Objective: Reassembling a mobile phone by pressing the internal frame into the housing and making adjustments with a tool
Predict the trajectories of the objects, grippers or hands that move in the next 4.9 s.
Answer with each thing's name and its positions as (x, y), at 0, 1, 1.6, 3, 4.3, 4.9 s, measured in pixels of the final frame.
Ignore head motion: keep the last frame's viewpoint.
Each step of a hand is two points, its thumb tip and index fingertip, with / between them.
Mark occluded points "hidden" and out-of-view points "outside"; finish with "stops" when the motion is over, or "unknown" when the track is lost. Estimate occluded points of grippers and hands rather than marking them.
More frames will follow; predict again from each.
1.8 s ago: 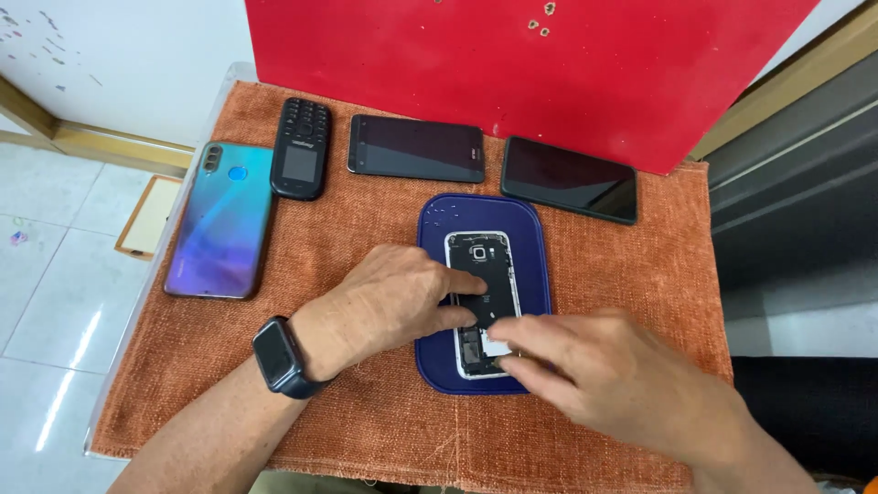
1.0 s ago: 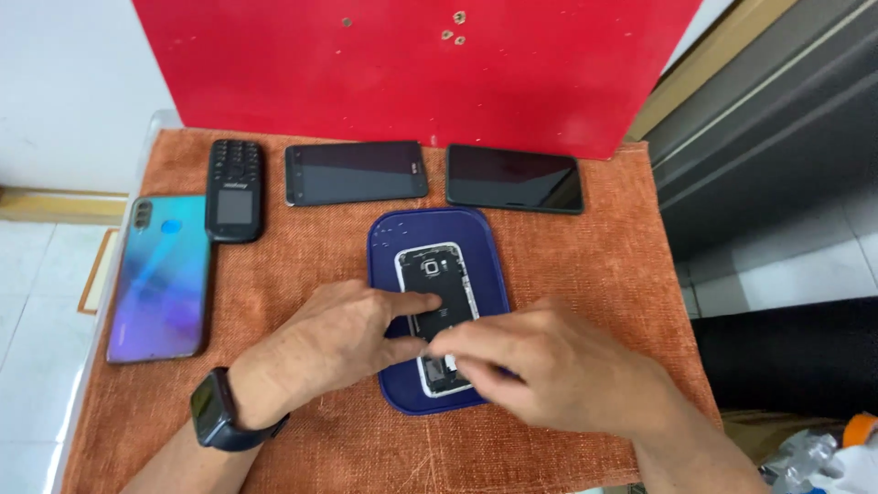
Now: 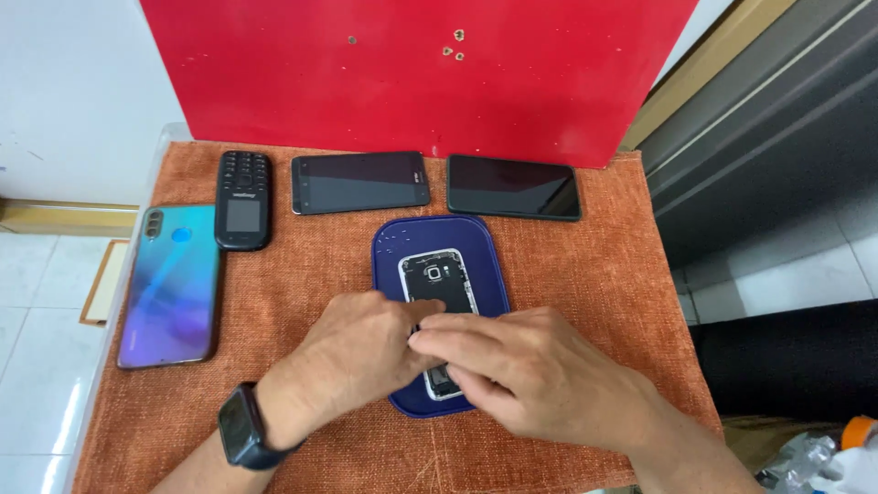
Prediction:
left hand: (444, 337)/(438, 311) (426, 332)/(440, 310) stops
right hand: (445, 361)/(417, 341) (462, 389)/(434, 382) (462, 380)/(438, 371) (449, 372)/(447, 362) (453, 386)/(441, 384) (456, 365)/(460, 377)

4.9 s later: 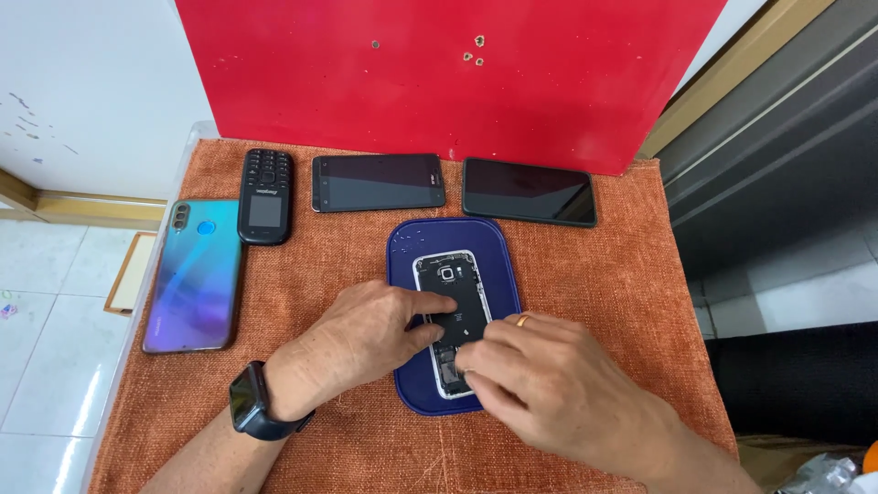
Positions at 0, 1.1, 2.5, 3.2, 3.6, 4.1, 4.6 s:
left hand: (437, 330)/(451, 306) (460, 327)/(452, 308) (441, 333)/(451, 309) (442, 341)/(445, 305) (440, 351)/(437, 313) (435, 339)/(440, 315) (433, 340)/(442, 314)
right hand: (468, 360)/(471, 372) (472, 381)/(434, 350) (462, 372)/(447, 355) (459, 367)/(452, 357) (477, 378)/(459, 365) (489, 411)/(432, 399) (458, 368)/(450, 363)

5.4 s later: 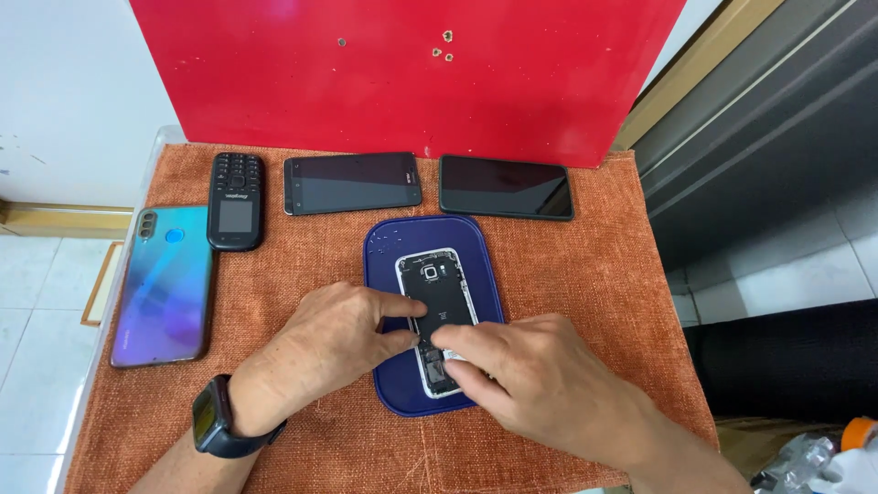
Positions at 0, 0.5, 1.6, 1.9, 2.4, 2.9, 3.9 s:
left hand: (412, 338)/(424, 310) (412, 335)/(423, 310) (416, 332)/(424, 313) (415, 333)/(423, 312) (423, 338)/(426, 293) (432, 356)/(427, 307) (421, 341)/(428, 312)
right hand: (450, 360)/(442, 345) (461, 390)/(424, 378) (450, 372)/(428, 370) (447, 365)/(437, 344) (457, 384)/(429, 378) (453, 378)/(431, 364) (448, 395)/(423, 394)

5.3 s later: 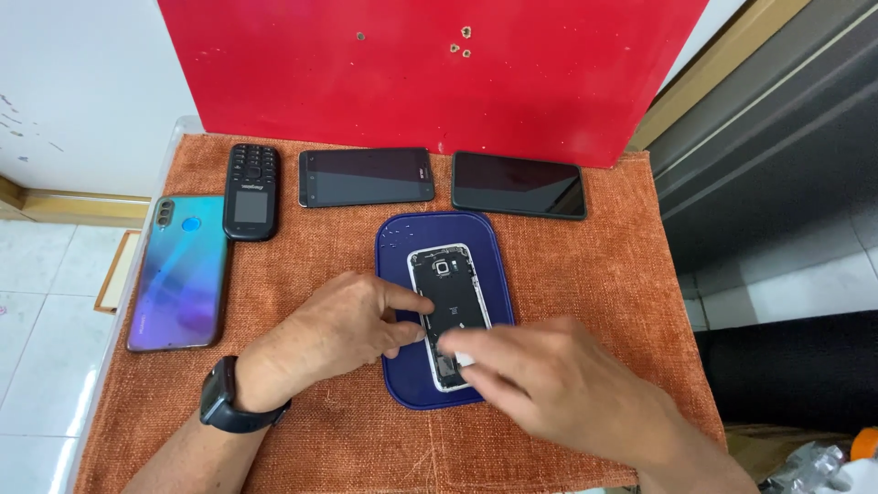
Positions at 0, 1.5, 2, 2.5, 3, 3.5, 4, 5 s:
left hand: (426, 332)/(432, 309) (428, 338)/(433, 289) (485, 362)/(514, 331) (467, 353)/(492, 343) (428, 317)/(391, 324) (439, 317)/(386, 323) (434, 310)/(381, 321) (432, 318)/(431, 278)
right hand: (466, 369)/(447, 344) (460, 361)/(479, 359) (466, 379)/(450, 370) (469, 355)/(469, 341) (442, 381)/(438, 374) (452, 372)/(458, 362) (455, 367)/(431, 353) (450, 346)/(426, 338)

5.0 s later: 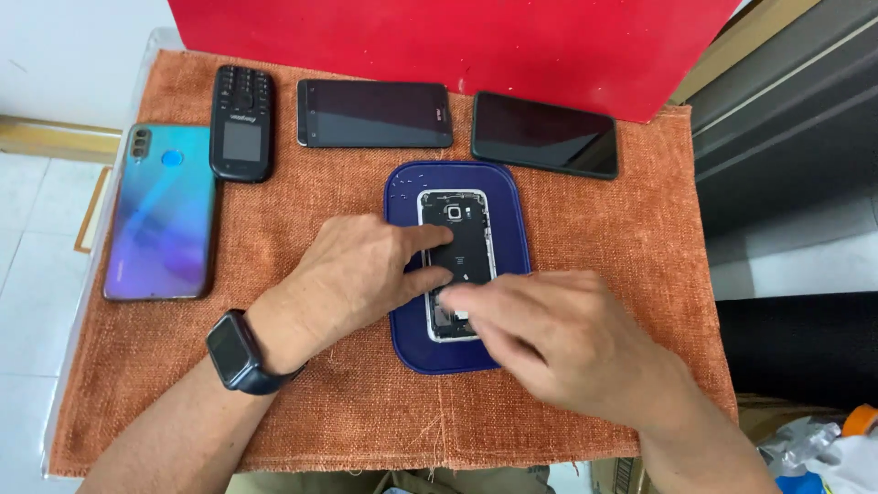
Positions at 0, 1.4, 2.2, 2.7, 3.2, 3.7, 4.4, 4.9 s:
left hand: (445, 277)/(445, 233) (439, 289)/(432, 240) (438, 297)/(434, 241) (441, 301)/(428, 239) (437, 312)/(422, 239) (441, 293)/(397, 232) (448, 261)/(401, 252) (446, 290)/(463, 270)
right hand: (474, 310)/(449, 301) (478, 320)/(451, 290) (464, 341)/(438, 333) (484, 326)/(444, 297) (471, 328)/(453, 306) (483, 316)/(455, 299) (493, 325)/(453, 314) (484, 320)/(461, 317)

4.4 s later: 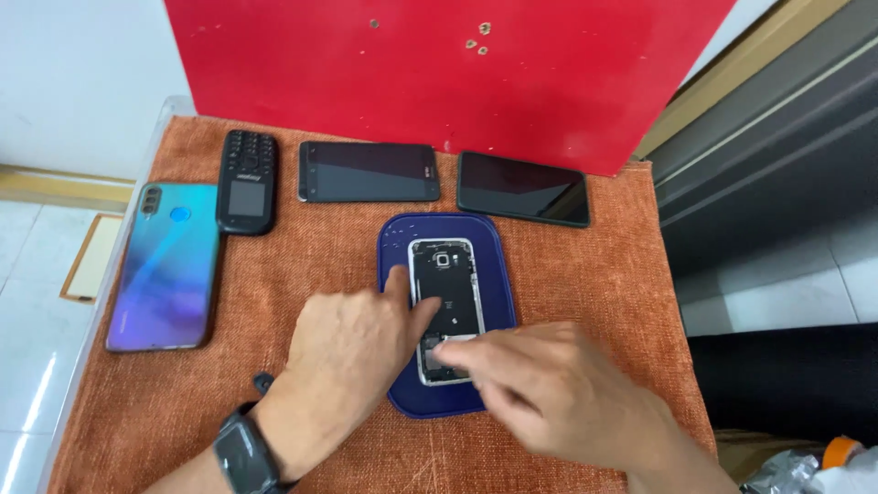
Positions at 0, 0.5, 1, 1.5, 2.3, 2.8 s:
opened white-edged phone with exposed black internal frame: (447, 310) (454, 310) (465, 310) (467, 313) (463, 301) (440, 302)
left hand: (435, 305)/(391, 296) (434, 332)/(450, 312) (423, 322)/(459, 317) (422, 319)/(466, 293) (455, 333)/(471, 305) (438, 317)/(441, 311)
right hand: (478, 366)/(441, 357) (469, 361)/(448, 359) (478, 341)/(470, 284) (490, 352)/(472, 362) (480, 360)/(446, 336) (452, 347)/(431, 321)

